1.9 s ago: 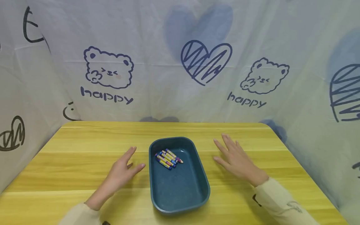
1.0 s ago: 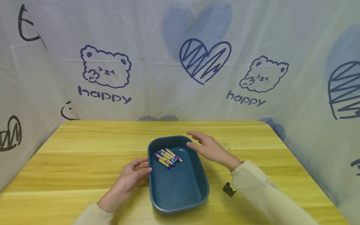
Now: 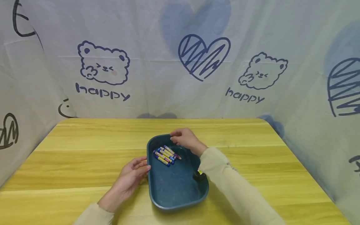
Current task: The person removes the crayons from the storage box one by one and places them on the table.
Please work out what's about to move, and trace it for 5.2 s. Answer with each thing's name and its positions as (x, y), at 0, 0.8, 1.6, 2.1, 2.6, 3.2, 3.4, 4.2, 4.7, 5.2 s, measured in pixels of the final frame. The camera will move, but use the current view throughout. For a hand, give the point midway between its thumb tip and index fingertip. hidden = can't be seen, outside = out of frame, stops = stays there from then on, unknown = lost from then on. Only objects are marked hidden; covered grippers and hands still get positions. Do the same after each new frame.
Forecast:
purple crayon with yellow wrapper: (170, 151) (170, 151) (170, 151) (169, 148) (168, 146) (174, 136) (178, 132) (200, 137) (205, 145) (203, 149)
right hand: (170, 136) (168, 143) (168, 148) (168, 145) (165, 142) (171, 133) (176, 130) (196, 134) (201, 141) (199, 144)

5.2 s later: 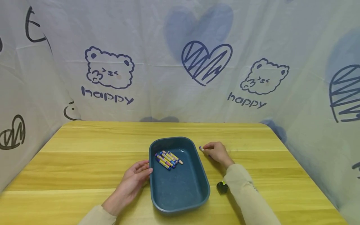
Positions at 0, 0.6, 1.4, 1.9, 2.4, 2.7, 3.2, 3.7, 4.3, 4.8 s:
right hand: (201, 148) (201, 148) (201, 137) (186, 133) (172, 139) (170, 145) (171, 149) (171, 153) (171, 150) (167, 147)

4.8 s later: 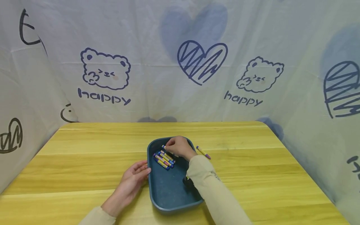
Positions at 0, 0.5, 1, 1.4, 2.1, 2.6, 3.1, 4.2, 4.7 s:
peach crayon with yellow wrapper: (170, 152) (168, 147) (174, 135) (194, 130) (212, 143) (216, 147) (216, 151) stops
right hand: (165, 147) (164, 142) (170, 131) (188, 127) (206, 138) (210, 142) (209, 146) (210, 144) (202, 129)

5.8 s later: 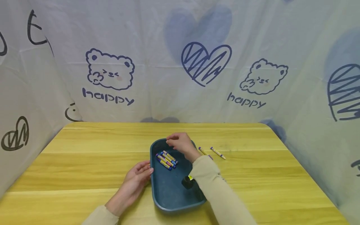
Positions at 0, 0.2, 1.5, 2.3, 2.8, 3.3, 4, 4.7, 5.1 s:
white crayon with yellow wrapper: (170, 157) (170, 157) (170, 156) (172, 155) (168, 151) (169, 142) (173, 136) (198, 131) (212, 138)
right hand: (167, 139) (167, 142) (168, 153) (169, 152) (165, 147) (165, 140) (169, 134) (194, 129) (207, 135)

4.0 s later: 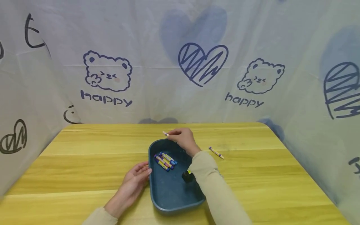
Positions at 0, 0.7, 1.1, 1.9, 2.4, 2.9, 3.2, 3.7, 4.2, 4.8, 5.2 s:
white crayon with yellow wrapper: (170, 136) (196, 131) (210, 138) (225, 150) stops
right hand: (167, 135) (192, 129) (205, 135) (219, 145) (220, 147) (220, 147) (221, 143) (207, 132) (185, 129) (170, 137) (166, 142)

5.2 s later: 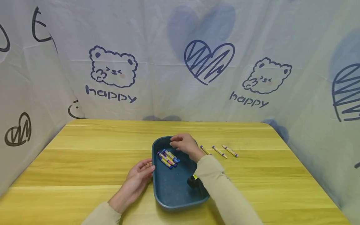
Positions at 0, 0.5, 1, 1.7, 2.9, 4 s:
blue crayon with yellow wrapper: hidden hidden (170, 155) (170, 153) (172, 140) (206, 134)
right hand: (170, 140) (167, 146) (167, 150) (168, 150) (169, 138) (201, 131)

